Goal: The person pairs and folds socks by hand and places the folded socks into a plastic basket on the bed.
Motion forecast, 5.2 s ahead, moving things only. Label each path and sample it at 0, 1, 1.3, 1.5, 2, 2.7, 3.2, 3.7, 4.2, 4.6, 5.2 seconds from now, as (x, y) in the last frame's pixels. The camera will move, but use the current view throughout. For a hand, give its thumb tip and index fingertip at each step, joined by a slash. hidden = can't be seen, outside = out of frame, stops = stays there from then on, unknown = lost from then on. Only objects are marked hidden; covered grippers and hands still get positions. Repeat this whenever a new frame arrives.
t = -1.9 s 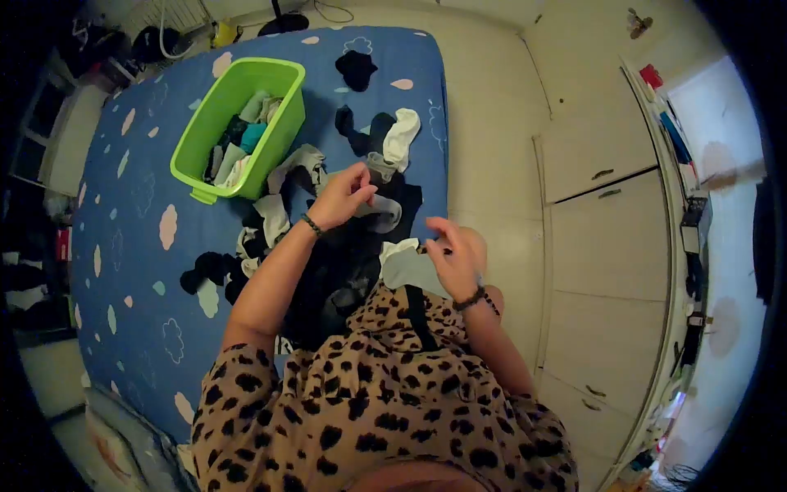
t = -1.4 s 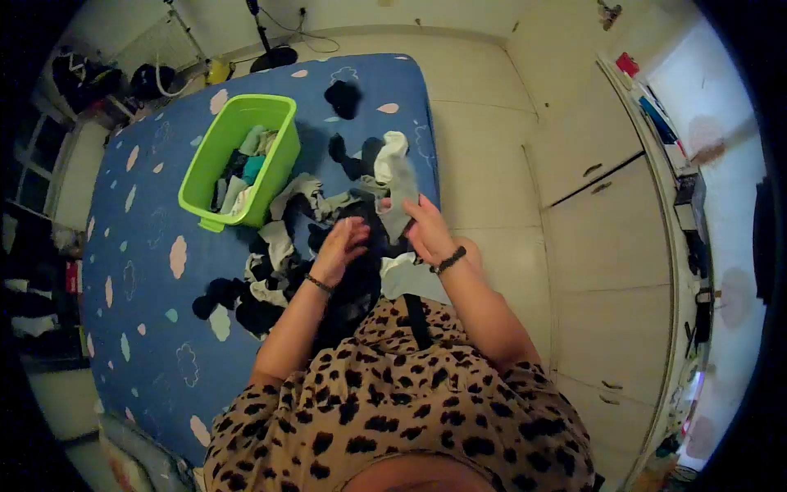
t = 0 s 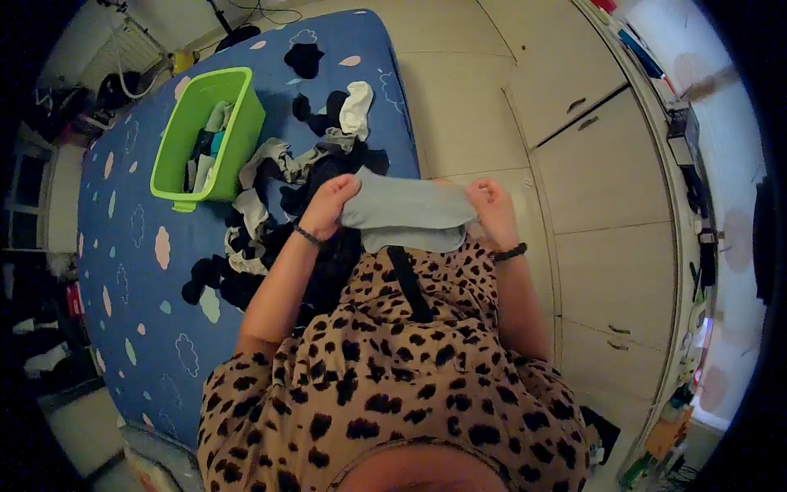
light gray ankle sock: (408, 203) (410, 230) (410, 225) (408, 213) (410, 216) (428, 186) (422, 216) stops
light gray ankle sock: (412, 239) (410, 233) (410, 231) (408, 218) (409, 219) (428, 189) (421, 219) stops
left hand: (360, 181)/(366, 186) (364, 221)/(373, 226) (359, 211)/(362, 210) (354, 186)/(349, 188) (437, 251)/(439, 233) (425, 191)/(424, 173) (409, 168)/(415, 160) (419, 276)/(428, 254) (414, 255)/(412, 250) (422, 277)/(428, 263) (416, 274)/(426, 264)
right hand: (469, 188)/(469, 189) (458, 229)/(463, 235) (463, 227)/(466, 226) (469, 224)/(471, 216) (462, 235)/(468, 228) (448, 220)/(458, 187) (438, 261)/(431, 245) (445, 261)/(440, 260) (449, 259)/(446, 245) (456, 256)/(457, 237) (445, 272)/(439, 257)

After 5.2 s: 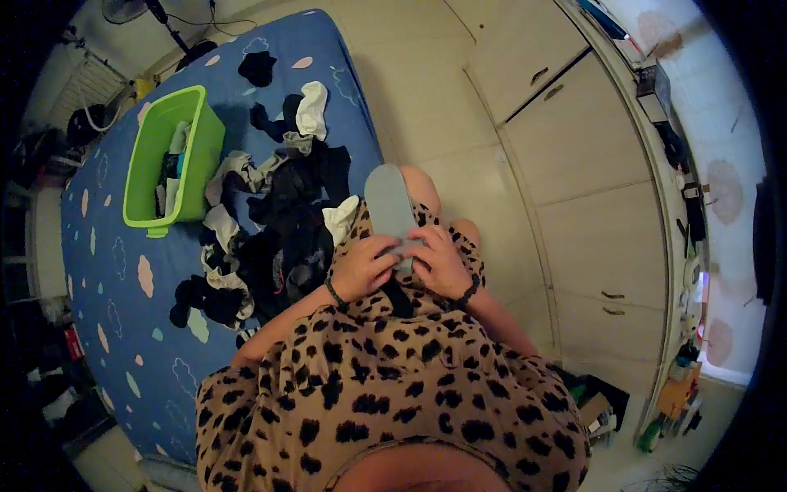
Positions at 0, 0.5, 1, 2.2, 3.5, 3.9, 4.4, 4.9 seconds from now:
light gray ankle sock: (391, 212) (391, 210) (391, 213) (384, 219) (363, 216) (328, 190) (325, 228) (345, 218)
light gray ankle sock: (391, 215) (389, 214) hidden (372, 202) stops
left hand: (389, 269)/(397, 257) (392, 263)/(399, 252) (385, 256)/(387, 249) (403, 247)/(372, 201) (333, 216)/(352, 199) (321, 207)/(339, 199) (282, 237)/(330, 214) (325, 216)/(333, 199)
right hand: (418, 262)/(409, 248) (415, 266)/(406, 247) (416, 252)/(412, 243) (396, 216)/(399, 212) (402, 236)/(394, 216) (391, 236)/(385, 233) (351, 239)/(344, 217) (359, 232)/(354, 215)

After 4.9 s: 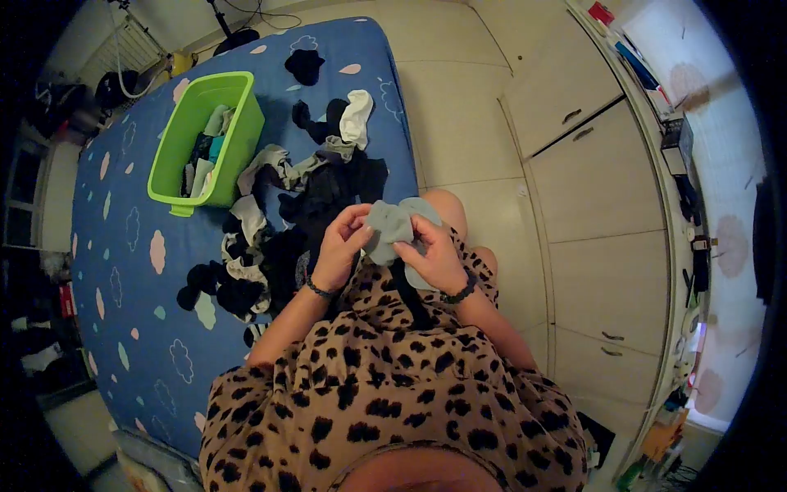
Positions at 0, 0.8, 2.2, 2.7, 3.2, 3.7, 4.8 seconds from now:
light gray ankle sock: (386, 230) (402, 244) (415, 242) (408, 250) (404, 239) (424, 247) (435, 187)
left hand: (368, 225)/(376, 210) (387, 233)/(384, 226) (394, 236)/(390, 227) (398, 245)/(393, 234) (386, 230)/(386, 218) (409, 230)/(407, 219) (418, 168)/(434, 172)
right hand: (397, 245)/(395, 228) (417, 239)/(421, 228) (442, 232)/(444, 228) (421, 237)/(421, 234) (396, 267)/(418, 243) (440, 228)/(431, 219) (442, 215)/(439, 193)

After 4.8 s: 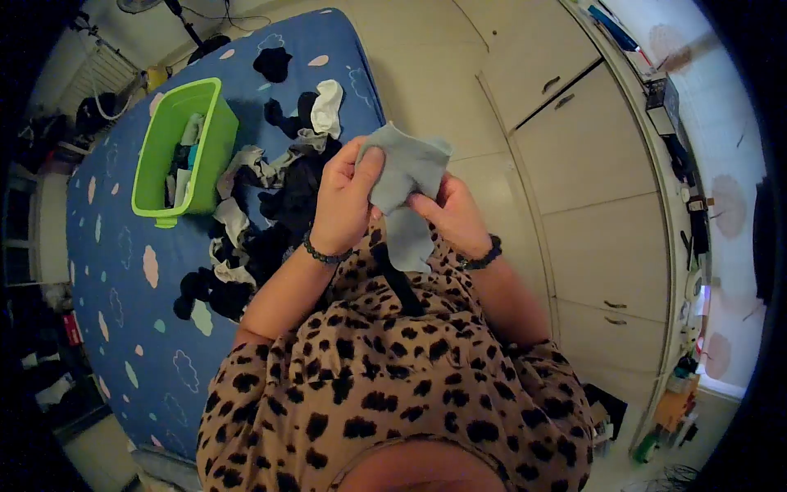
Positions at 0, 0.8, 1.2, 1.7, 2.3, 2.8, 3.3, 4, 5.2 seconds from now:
light gray ankle sock: (401, 166) (396, 215) (400, 225) (403, 241) (416, 217) (383, 227) (421, 209) (438, 202) (411, 218)
light gray ankle sock: (408, 240) (408, 240) (414, 219) (412, 240) (414, 221) (368, 235) (403, 216) (414, 208) (410, 217)
left hand: (378, 149)/(396, 151) (406, 273)/(423, 259) (396, 277)/(408, 263) (413, 237)/(421, 220) (407, 212)/(401, 203) (373, 213)/(369, 208) (400, 230)/(387, 196) (417, 220)/(410, 204) (402, 257)/(390, 220)
right hand: (414, 194)/(409, 173) (442, 208)/(439, 204) (424, 254)/(427, 258) (420, 256)/(430, 246) (428, 220)/(436, 190) (419, 232)/(434, 213) (446, 189)/(446, 180) (465, 188)/(476, 179) (424, 275)/(413, 256)

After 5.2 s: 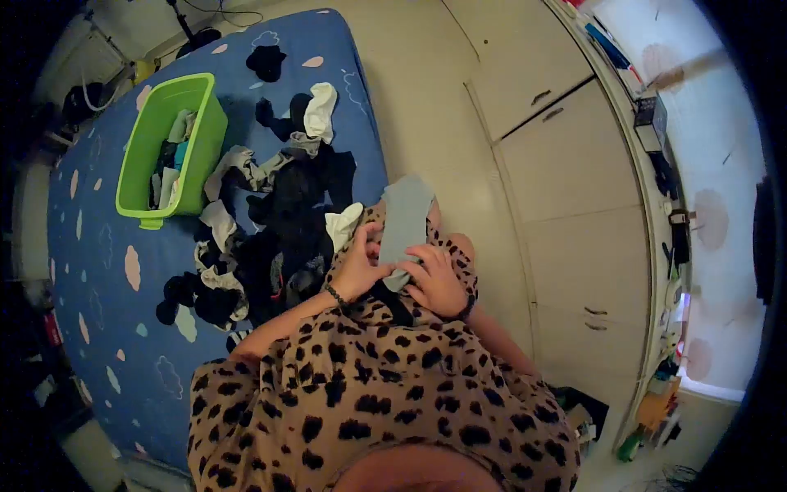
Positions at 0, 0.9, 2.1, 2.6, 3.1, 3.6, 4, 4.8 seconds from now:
light gray ankle sock: (403, 228) (407, 219) (415, 202) (415, 193) (416, 187) (294, 160) (161, 120) hidden
light gray ankle sock: (406, 228) (410, 220) (416, 203) (416, 193) (416, 187) (294, 160) (161, 120) hidden
left hand: (393, 266)/(381, 229) (387, 271)/(402, 258) (404, 221)/(402, 210) (407, 201)/(408, 188) (401, 198)/(398, 195) (295, 162)/(292, 150) (158, 114)/(167, 111) (209, 118)/(208, 115)
right hand: (415, 284)/(405, 265) (408, 255)/(408, 249) (415, 233)/(420, 224) (419, 216)/(424, 204) (425, 199)/(430, 192) (365, 205)/(371, 213) (326, 222)/(327, 221) (319, 221)/(317, 218)

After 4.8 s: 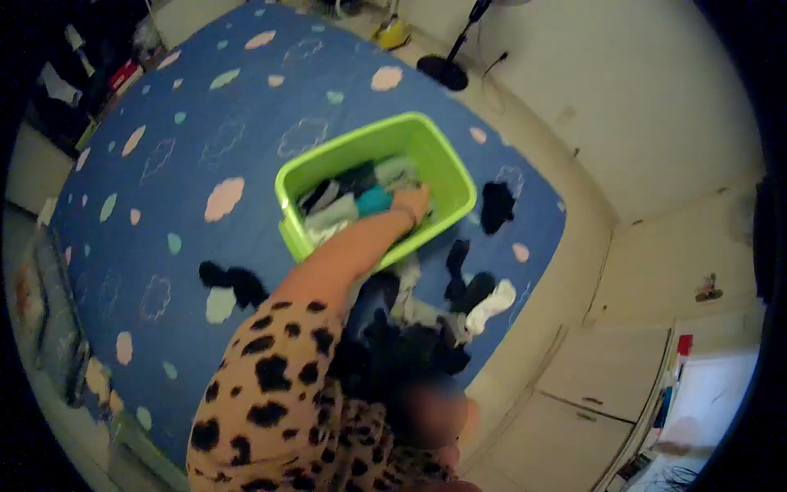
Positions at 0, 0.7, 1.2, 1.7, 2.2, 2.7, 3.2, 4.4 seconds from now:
black and white striped sock: (253, 398) (253, 398) (251, 375) (382, 478) (435, 433) (434, 378) (435, 371) (435, 371)
black and white striped sock: hidden (294, 313) (294, 313) (294, 313) (294, 313) (294, 313) (294, 313) (442, 439)
bunch of black and cream socks: (282, 347) (282, 347) (282, 347) (282, 347) (280, 341) (245, 332) (211, 317) (211, 317)
left hand: (421, 199)/(421, 191) (195, 357)/(191, 353) (226, 337)/(227, 336) (380, 466)/(392, 459) (316, 366)/(318, 359) (227, 333)/(219, 317) (255, 334)/(245, 310) (419, 421)/(410, 419)
right hand: (412, 390)/(412, 384) (406, 408)/(406, 404) (420, 428)/(422, 425) (367, 478)/(374, 454) (445, 432)/(435, 427) (422, 408)/(436, 395) (405, 409)/(412, 402) (467, 454)/(474, 447)

